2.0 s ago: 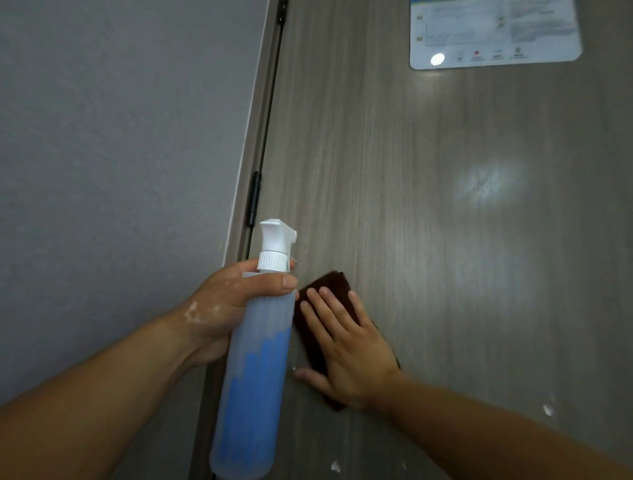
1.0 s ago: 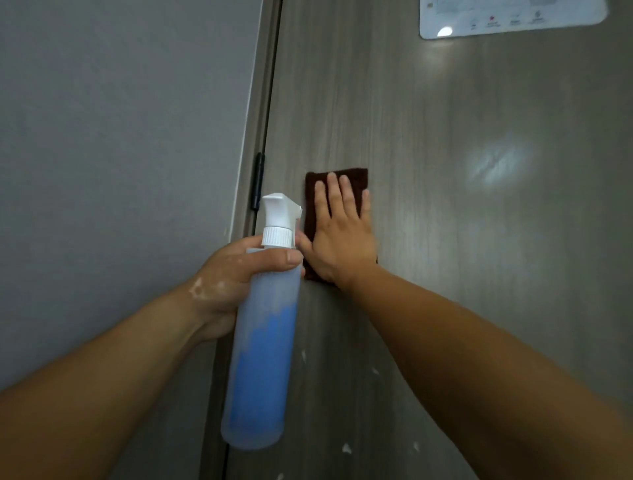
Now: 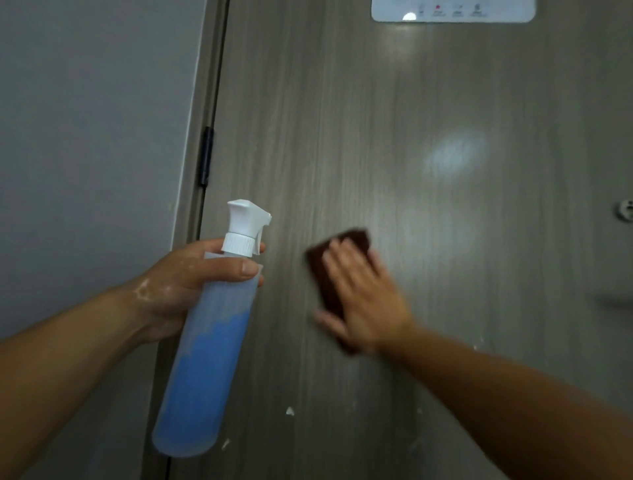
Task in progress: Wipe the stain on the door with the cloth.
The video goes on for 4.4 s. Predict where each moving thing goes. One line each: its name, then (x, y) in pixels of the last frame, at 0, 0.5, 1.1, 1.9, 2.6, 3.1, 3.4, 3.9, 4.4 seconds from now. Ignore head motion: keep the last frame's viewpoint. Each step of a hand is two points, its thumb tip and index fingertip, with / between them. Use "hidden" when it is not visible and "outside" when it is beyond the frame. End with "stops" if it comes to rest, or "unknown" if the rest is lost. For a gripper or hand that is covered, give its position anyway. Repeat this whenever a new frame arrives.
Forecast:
spray bottle with blue liquid: (215, 332) (282, 381) (399, 422) (428, 433) outside (408, 473) (418, 439) (465, 441) outside
dark brown cloth: (346, 287) (369, 333) (433, 322) (491, 225) (453, 241) (492, 244) (441, 322) (497, 251) (530, 263)
left hand: (256, 278)/(269, 257) (321, 367)/(314, 318) (449, 415)/(413, 359) (481, 440)/(432, 373) outside/(396, 421) outside/(404, 400) (457, 460)/(411, 373) (509, 470)/(455, 380) outside/(495, 419)
right hand: (317, 309)/(333, 253) (343, 363)/(350, 299) (405, 354)/(413, 290) (453, 219)/(485, 181) (416, 235)/(450, 199) (453, 241)/(484, 202) (406, 334)/(426, 280) (461, 242)/(503, 211) (493, 259)/(526, 220)

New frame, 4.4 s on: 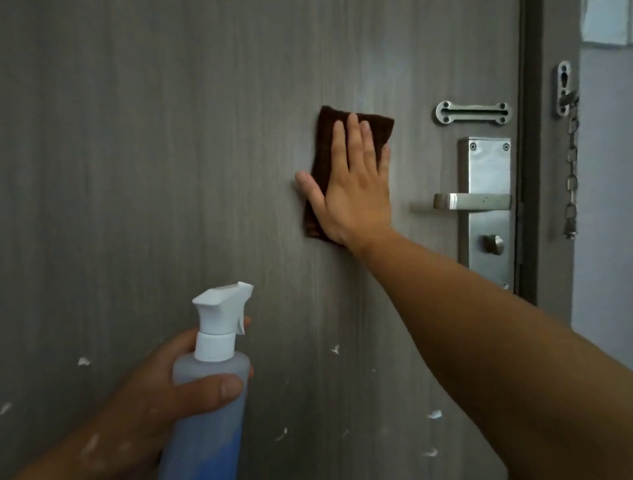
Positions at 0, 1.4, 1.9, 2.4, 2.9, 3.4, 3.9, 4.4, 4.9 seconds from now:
spray bottle with blue liquid: (205, 411) (403, 470) (407, 450) (430, 432) (392, 446) outside outside outside outside
dark brown cloth: (346, 173) (350, 178) (438, 357) (463, 372) (412, 378) (396, 340) (350, 340) (290, 379) (265, 355)
left hand: (229, 424)/(249, 333) (431, 468)/(425, 420) outside/(430, 415) (471, 412)/(455, 364) (434, 448)/(412, 372) outside/(364, 410) outside/(281, 461) outside/(228, 479) outside
right hand: (305, 170)/(345, 125) (317, 199)/(336, 137) (402, 374)/(427, 319) (425, 368)/(462, 326) (377, 383)/(406, 337) (356, 342)/(387, 296) (316, 363)/(333, 304) (265, 410)/(267, 346) (225, 381)/(249, 317)

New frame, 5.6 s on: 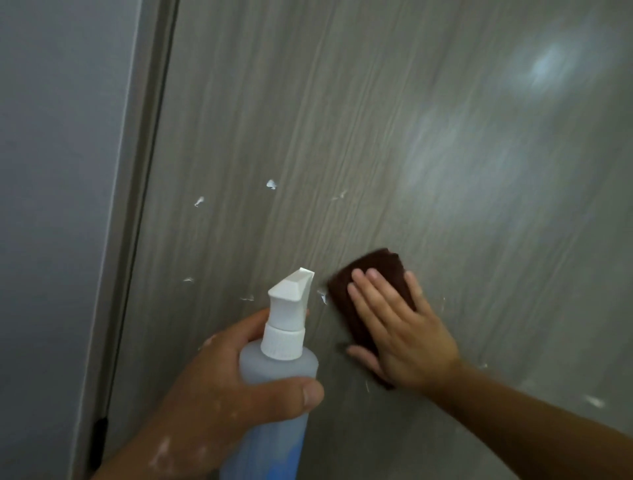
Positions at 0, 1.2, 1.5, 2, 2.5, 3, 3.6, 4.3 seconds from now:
spray bottle with blue liquid: (273, 394) (191, 364) (177, 352) (157, 347) (152, 344) (128, 335) (61, 331) (47, 326)
dark brown cloth: (378, 314) (329, 283) (339, 154) (322, 134) (313, 145) (311, 194) (293, 161) (283, 100)
left hand: (326, 423)/(314, 330) (229, 369)/(239, 301) (211, 363)/(226, 295) (184, 356)/(210, 280) (183, 361)/(208, 279) (158, 346)/(187, 266) (85, 335)/(134, 259) (67, 324)/(107, 269)
right hand: (349, 338)/(356, 279) (302, 307)/(307, 246) (286, 155)/(332, 100) (276, 140)/(310, 78) (271, 161)/(296, 98) (278, 217)/(287, 155) (256, 178)/(270, 118) (233, 104)/(263, 47)

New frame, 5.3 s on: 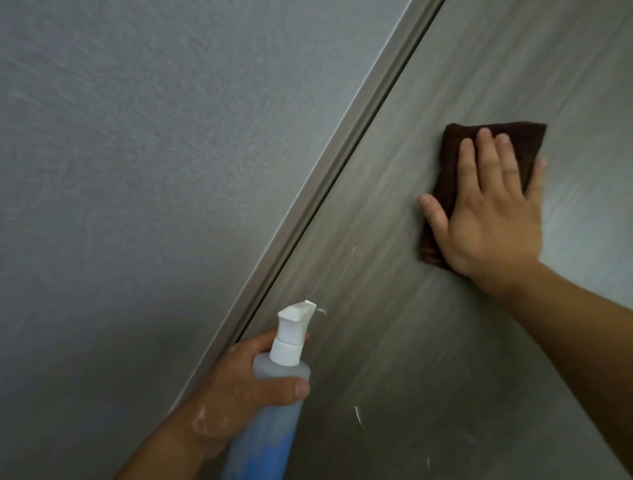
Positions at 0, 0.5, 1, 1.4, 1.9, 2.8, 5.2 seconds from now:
spray bottle with blue liquid: (272, 401) (228, 422) (225, 448) (235, 468) outside outside outside
dark brown cloth: (482, 196) (358, 303) (346, 354) (337, 408) (439, 279) outside outside
left hand: (313, 404)/(312, 344) (265, 418)/(280, 361) (264, 440)/(282, 376) (276, 452)/(293, 401) outside/(355, 432) outside outside
right hand: (430, 191)/(480, 140) (334, 323)/(338, 268) (325, 379)/(322, 320) (313, 440)/(301, 380) (393, 289)/(429, 239) (624, 354)/outside outside

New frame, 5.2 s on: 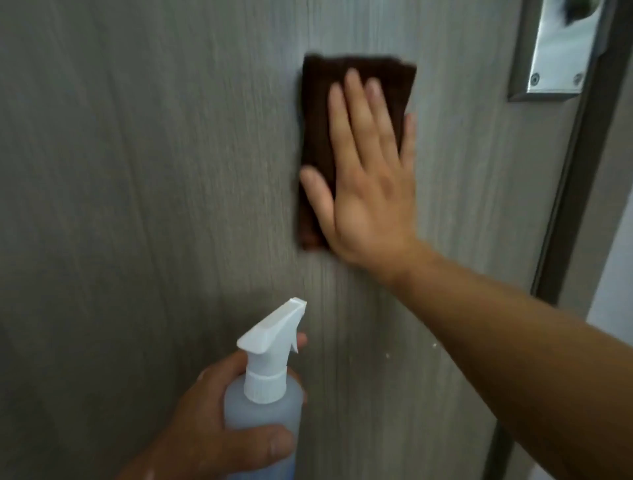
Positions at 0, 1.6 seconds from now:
spray bottle with blue liquid: (261, 414) (339, 383)
dark brown cloth: (353, 150) (474, 243)
left hand: (295, 460)/(301, 344) (372, 454)/(357, 327)
right hand: (313, 167)/(346, 101) (428, 252)/(470, 198)

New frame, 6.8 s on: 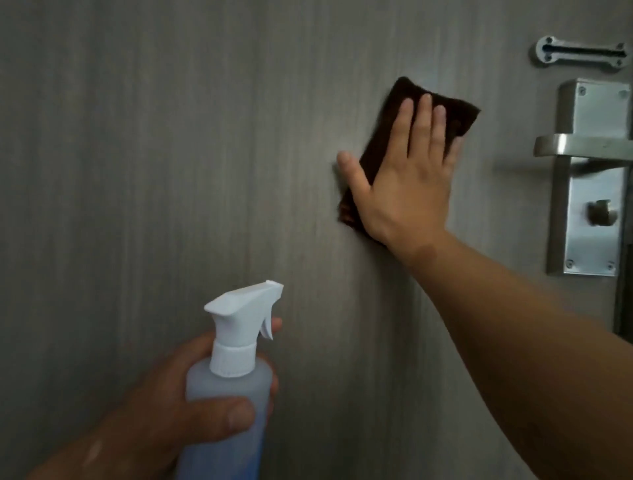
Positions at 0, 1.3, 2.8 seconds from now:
spray bottle with blue liquid: (226, 408) outside outside
dark brown cloth: (405, 160) outside (165, 302)
left hand: (242, 475)/(273, 349) outside outside
right hand: (346, 151)/(413, 103) outside (107, 317)/(136, 255)

